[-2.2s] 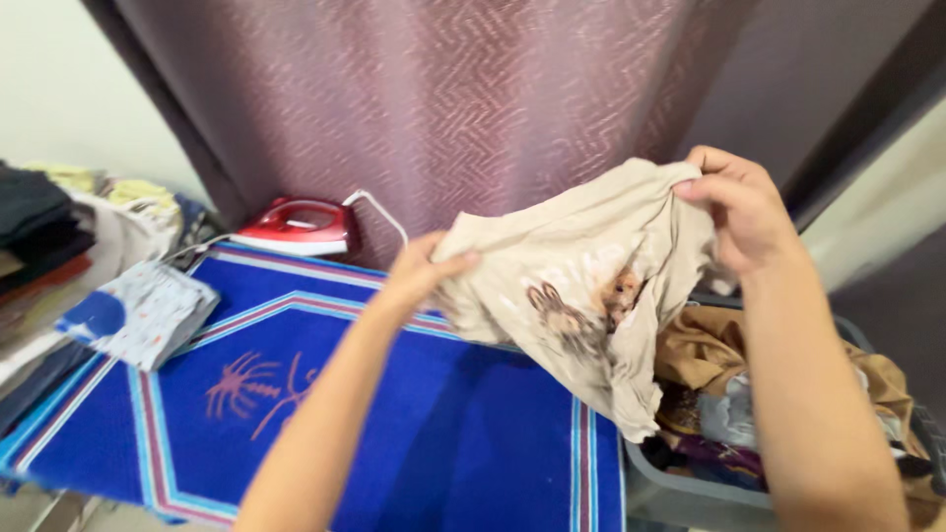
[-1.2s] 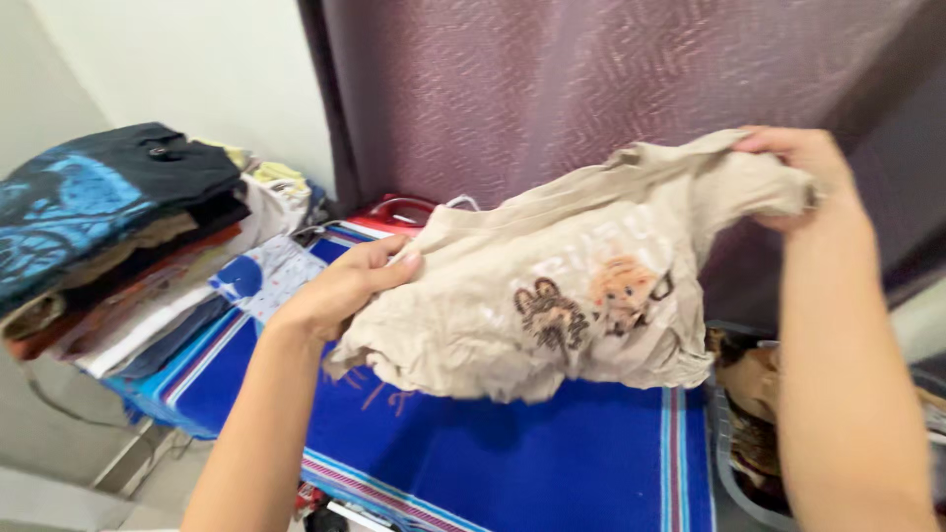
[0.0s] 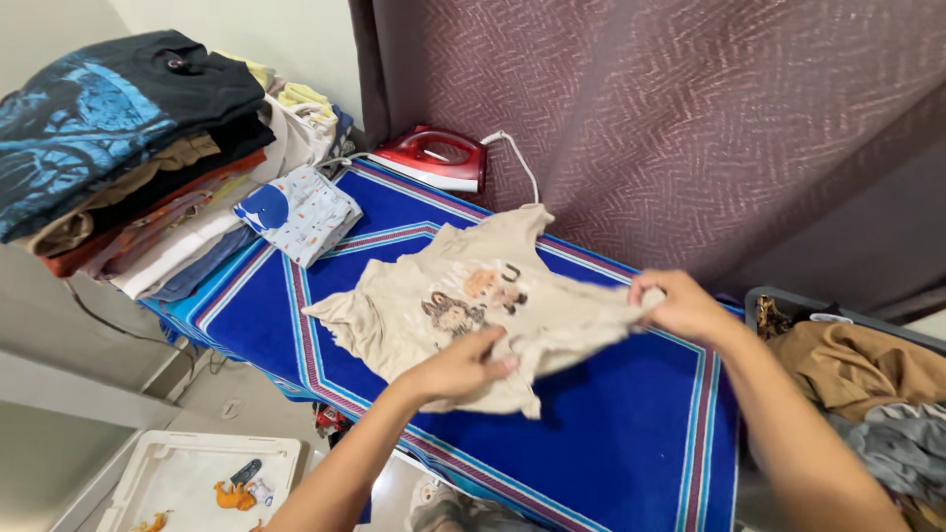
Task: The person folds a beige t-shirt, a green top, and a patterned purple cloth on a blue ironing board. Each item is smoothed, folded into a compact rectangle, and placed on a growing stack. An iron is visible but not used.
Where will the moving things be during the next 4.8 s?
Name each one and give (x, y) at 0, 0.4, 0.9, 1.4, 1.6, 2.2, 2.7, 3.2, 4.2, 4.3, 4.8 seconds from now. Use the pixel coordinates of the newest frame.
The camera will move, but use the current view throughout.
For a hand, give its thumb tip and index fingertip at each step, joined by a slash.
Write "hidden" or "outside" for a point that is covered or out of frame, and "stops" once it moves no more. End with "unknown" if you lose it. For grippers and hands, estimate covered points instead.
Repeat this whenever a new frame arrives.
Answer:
beige printed t-shirt: (480, 310) (526, 375) (518, 368) (519, 344) (522, 348) (516, 356) (506, 359) (505, 362) (497, 348) stops
left hand: (510, 369)/(502, 354) (539, 404)/(540, 393) (485, 273)/(464, 265) (471, 258)/(457, 263) (473, 270)/(458, 263) (461, 272)/(461, 249) (452, 286)/(458, 249) (442, 268)/(439, 243) (428, 255)/(417, 257) (432, 257)/(418, 255) (416, 217)/(403, 221)
right hand: (642, 325)/(638, 311) (671, 363)/(643, 357) (570, 260)/(577, 268) (615, 235)/(618, 241) (609, 235)/(611, 232) (616, 257)/(603, 240) (599, 243)/(590, 235) (597, 251)/(585, 235) (546, 239)/(547, 220) (548, 257)/(546, 251) (635, 333)/(643, 312)

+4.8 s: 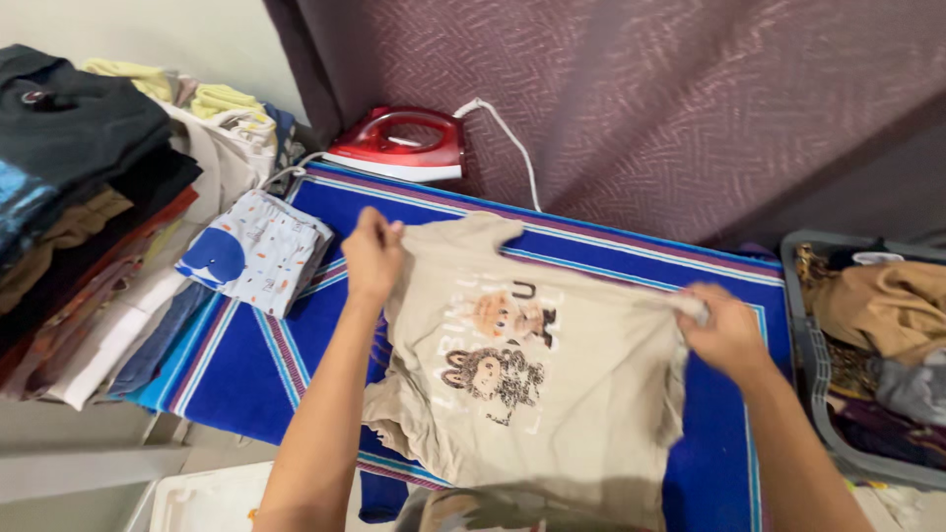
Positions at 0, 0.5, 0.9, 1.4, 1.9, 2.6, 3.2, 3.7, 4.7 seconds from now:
beige printed t-shirt: (532, 362) (524, 366) (531, 321) (519, 323) (514, 311) (522, 322) (531, 341) (535, 343) (534, 354)
left hand: (398, 224)/(383, 233) (416, 257)/(399, 262) (393, 208)/(380, 215) (398, 226)/(385, 231) (370, 219)/(345, 221) (379, 372)/(369, 366) (455, 419)/(448, 377) (466, 439)/(454, 362) (486, 470)/(469, 404)
right hand: (678, 315)/(684, 288) (634, 289)/(655, 293) (707, 218)/(713, 226) (619, 248)/(640, 250) (674, 252)/(671, 267) (674, 356)/(686, 349) (652, 371)/(669, 364) (670, 382)/(683, 373) (684, 452)/(697, 416)

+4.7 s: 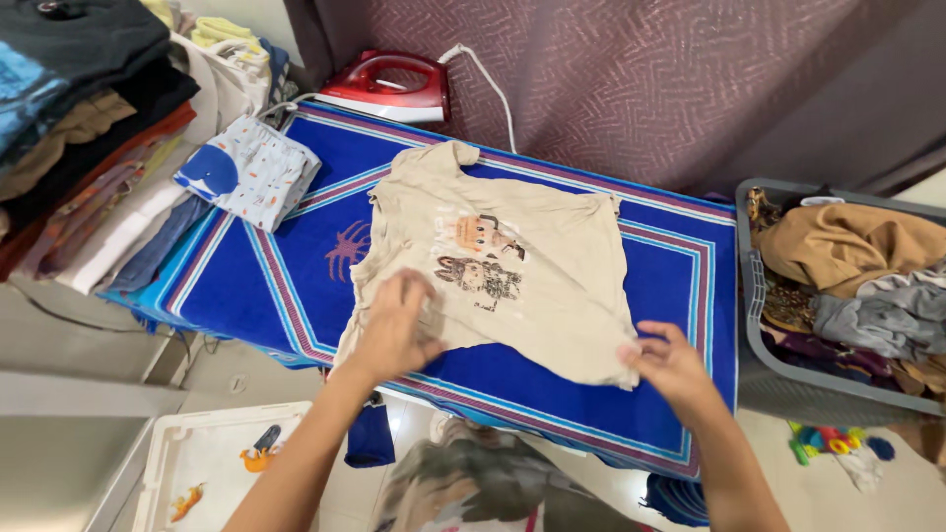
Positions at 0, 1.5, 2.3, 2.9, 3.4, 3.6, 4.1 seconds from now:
beige printed t-shirt: (495, 266) (512, 286) (457, 94) (475, 210) (483, 246) (482, 247) (492, 257)
left hand: (445, 355)/(432, 295) (405, 173)/(397, 178) (276, 118)/(274, 67) (389, 324)/(388, 279) (406, 399)/(416, 391) (469, 390)/(462, 351) (437, 387)/(437, 393)
right hand: (624, 353)/(639, 327) (626, 175)/(623, 180) (625, 101)/(622, 70) (626, 255)/(619, 223) (647, 279)/(644, 256) (628, 279)/(624, 264) (649, 263)/(653, 260)

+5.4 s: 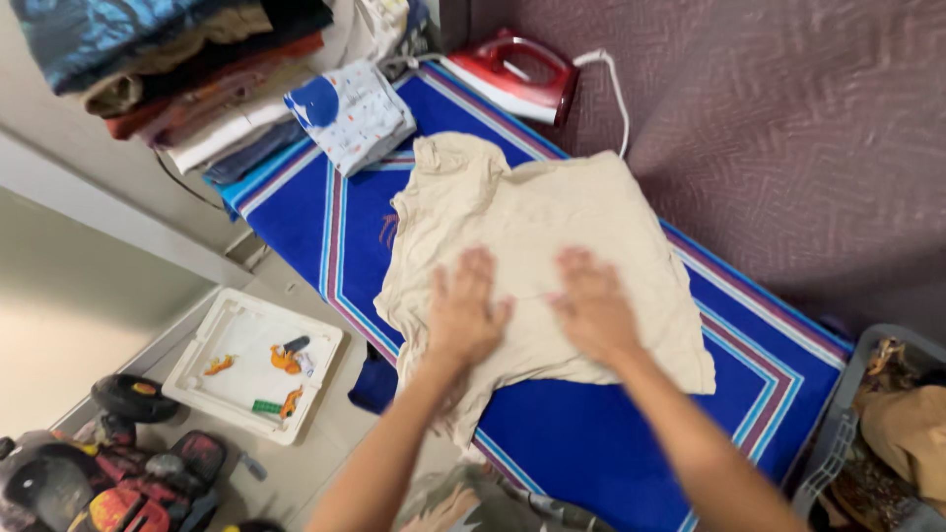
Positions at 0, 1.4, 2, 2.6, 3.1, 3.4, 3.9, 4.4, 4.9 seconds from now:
beige printed t-shirt: (535, 273) (532, 282) (534, 273) (533, 279) (531, 272) (528, 255) (522, 267) (525, 276) (530, 281)
left hand: (507, 302)/(487, 254) (418, 193)/(392, 179) (404, 171)/(394, 170) (491, 218)/(470, 179) (509, 262)/(501, 220) (440, 267)/(414, 226) (402, 395)/(425, 374) (407, 395)/(415, 387) (434, 442)/(411, 402)
right hand: (551, 299)/(563, 255) (623, 192)/(633, 202) (650, 175)/(642, 163) (535, 229)/(541, 192) (507, 258)/(518, 221) (598, 270)/(624, 226) (683, 345)/(713, 336) (708, 357)/(719, 351) (593, 358)/(601, 348)

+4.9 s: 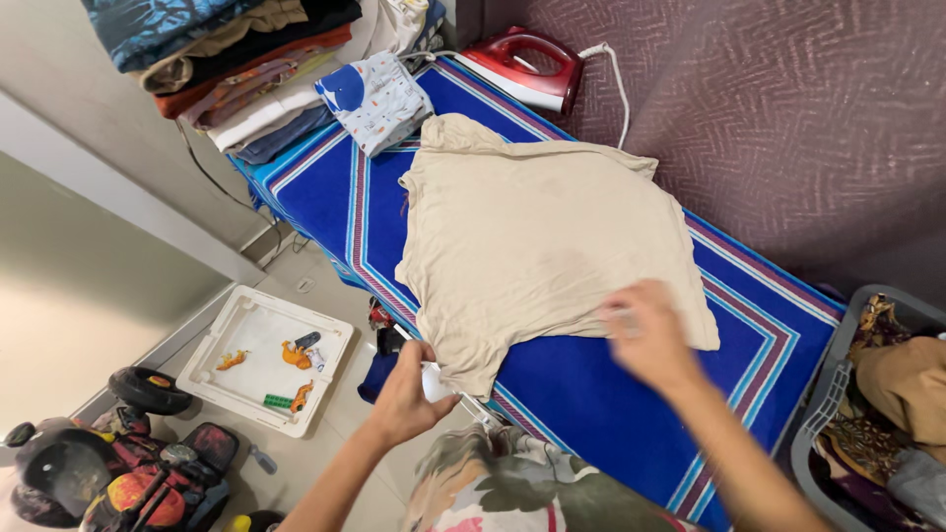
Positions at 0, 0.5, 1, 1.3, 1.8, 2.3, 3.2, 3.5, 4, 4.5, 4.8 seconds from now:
beige printed t-shirt: (544, 244) (542, 247) (542, 247) (545, 245) (542, 244) (542, 245) (538, 248) (540, 242) (535, 208) (533, 222) (537, 240)
left hand: (452, 395)/(432, 357) (436, 379)/(442, 355) (427, 416)/(451, 359) (424, 422)/(444, 362) (510, 288)/(492, 247) (505, 282)/(492, 238) (421, 371)/(458, 333) (410, 342)/(442, 328) (439, 217)/(420, 237) (432, 240)/(402, 253) (429, 285)/(400, 305)
right hand: (602, 314)/(609, 305) (487, 371)/(466, 342) (508, 387)/(483, 353) (507, 396)/(503, 370) (541, 287)/(554, 249) (559, 279)/(577, 237) (686, 355)/(681, 334) (693, 321)/(693, 318) (662, 240)/(679, 230) (666, 242)/(681, 233) (664, 275)/(682, 264)

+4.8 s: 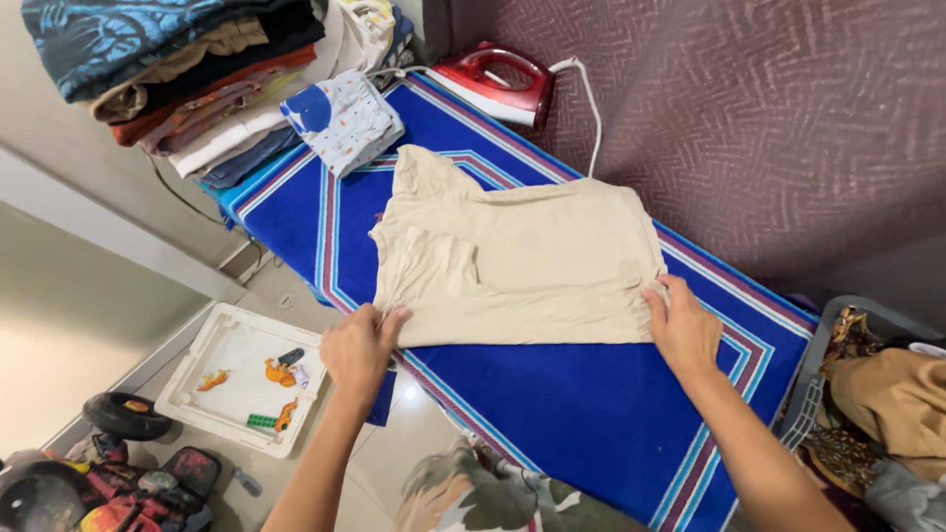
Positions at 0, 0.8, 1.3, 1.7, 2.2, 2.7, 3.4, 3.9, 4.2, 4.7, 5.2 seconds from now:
left hand: (407, 313)/(378, 334) (505, 314)/(481, 268) (440, 297)/(412, 258) (456, 302)/(429, 259) (498, 270)/(480, 230) (422, 204)/(389, 180) (399, 174)/(379, 147) (389, 308)/(400, 298) (405, 236)/(383, 253) (382, 228)/(365, 231) (388, 253)/(392, 214)
right hand: (647, 294)/(665, 282) (507, 327)/(511, 287) (599, 291)/(619, 247) (569, 307)/(589, 263) (509, 279)/(511, 243) (620, 208)/(646, 204) (638, 191)/(639, 178) (673, 269)/(662, 255) (496, 260)/(489, 249) (572, 259)/(592, 219) (478, 301)/(473, 282)

